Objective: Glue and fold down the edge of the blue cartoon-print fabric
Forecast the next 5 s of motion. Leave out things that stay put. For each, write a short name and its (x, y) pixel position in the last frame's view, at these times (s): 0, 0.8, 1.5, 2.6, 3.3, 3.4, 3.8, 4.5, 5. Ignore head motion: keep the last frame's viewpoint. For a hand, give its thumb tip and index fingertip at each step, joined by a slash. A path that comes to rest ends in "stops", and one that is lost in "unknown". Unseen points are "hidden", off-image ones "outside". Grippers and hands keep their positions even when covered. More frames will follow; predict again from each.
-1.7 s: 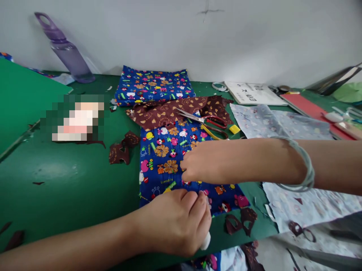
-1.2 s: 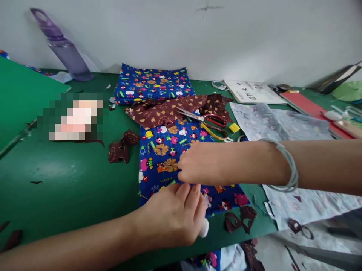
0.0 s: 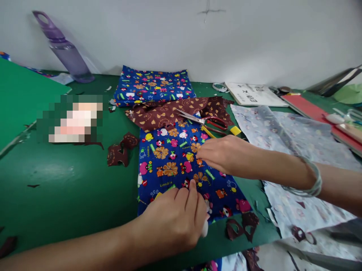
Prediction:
white and yellow glue stick: (204, 228) (194, 212) (181, 186) (183, 188) (185, 189) (184, 187) (186, 185) (176, 183) (175, 178)
left hand: (203, 214)/(202, 196) (202, 200)/(191, 198) (193, 188)/(192, 186) (194, 188)/(190, 186) (196, 188)/(192, 185) (194, 187)/(190, 185) (191, 185)/(188, 184) (195, 186)/(194, 181) (190, 181)/(191, 185)
right hand: (206, 159)/(204, 160) (207, 154)/(206, 154) (190, 189)/(199, 191) (191, 193)/(194, 183) (194, 192)/(194, 189) (193, 196)/(193, 190) (193, 183)/(192, 185) (206, 176)/(207, 178) (199, 185)/(198, 182)

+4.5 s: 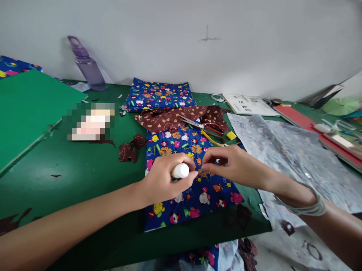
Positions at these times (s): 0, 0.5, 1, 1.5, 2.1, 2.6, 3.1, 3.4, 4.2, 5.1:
white and yellow glue stick: (180, 172) (179, 169) (176, 163) (190, 233) (191, 237) (184, 182) (188, 225) (190, 224) (190, 223) (195, 211)
left hand: (195, 174)/(195, 171) (191, 171)/(192, 175) (191, 164)/(190, 168) (202, 215)/(199, 209) (198, 214)/(198, 211) (191, 177)/(192, 177) (200, 207)/(201, 207) (201, 207)/(204, 205) (202, 205)/(202, 206) (198, 198)/(201, 191)
right hand: (204, 166)/(205, 169) (199, 174)/(198, 172) (199, 166)/(196, 168) (207, 167)/(207, 176) (196, 176)/(203, 186) (203, 174)/(205, 176) (204, 172)/(205, 178) (198, 171)/(205, 178) (195, 169)/(199, 176) (207, 151)/(212, 154)

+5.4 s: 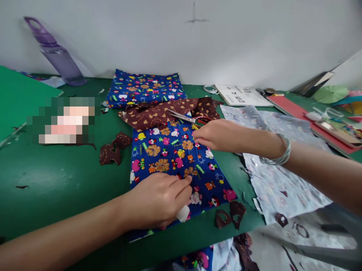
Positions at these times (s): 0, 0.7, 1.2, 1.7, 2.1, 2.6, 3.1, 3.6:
white and yellow glue stick: (183, 213) (150, 161) (155, 161) (157, 166) stops
left hand: (182, 201)/(190, 191) (171, 158)/(173, 155) (174, 160)/(172, 160) (174, 164)/(174, 164) stops
right hand: (197, 142)/(202, 144) (186, 153)/(184, 154) (188, 149)/(187, 151) (202, 170)/(200, 170) (198, 186)/(192, 186) (192, 179)/(188, 179) (199, 176)/(192, 175) (195, 170)/(194, 173)

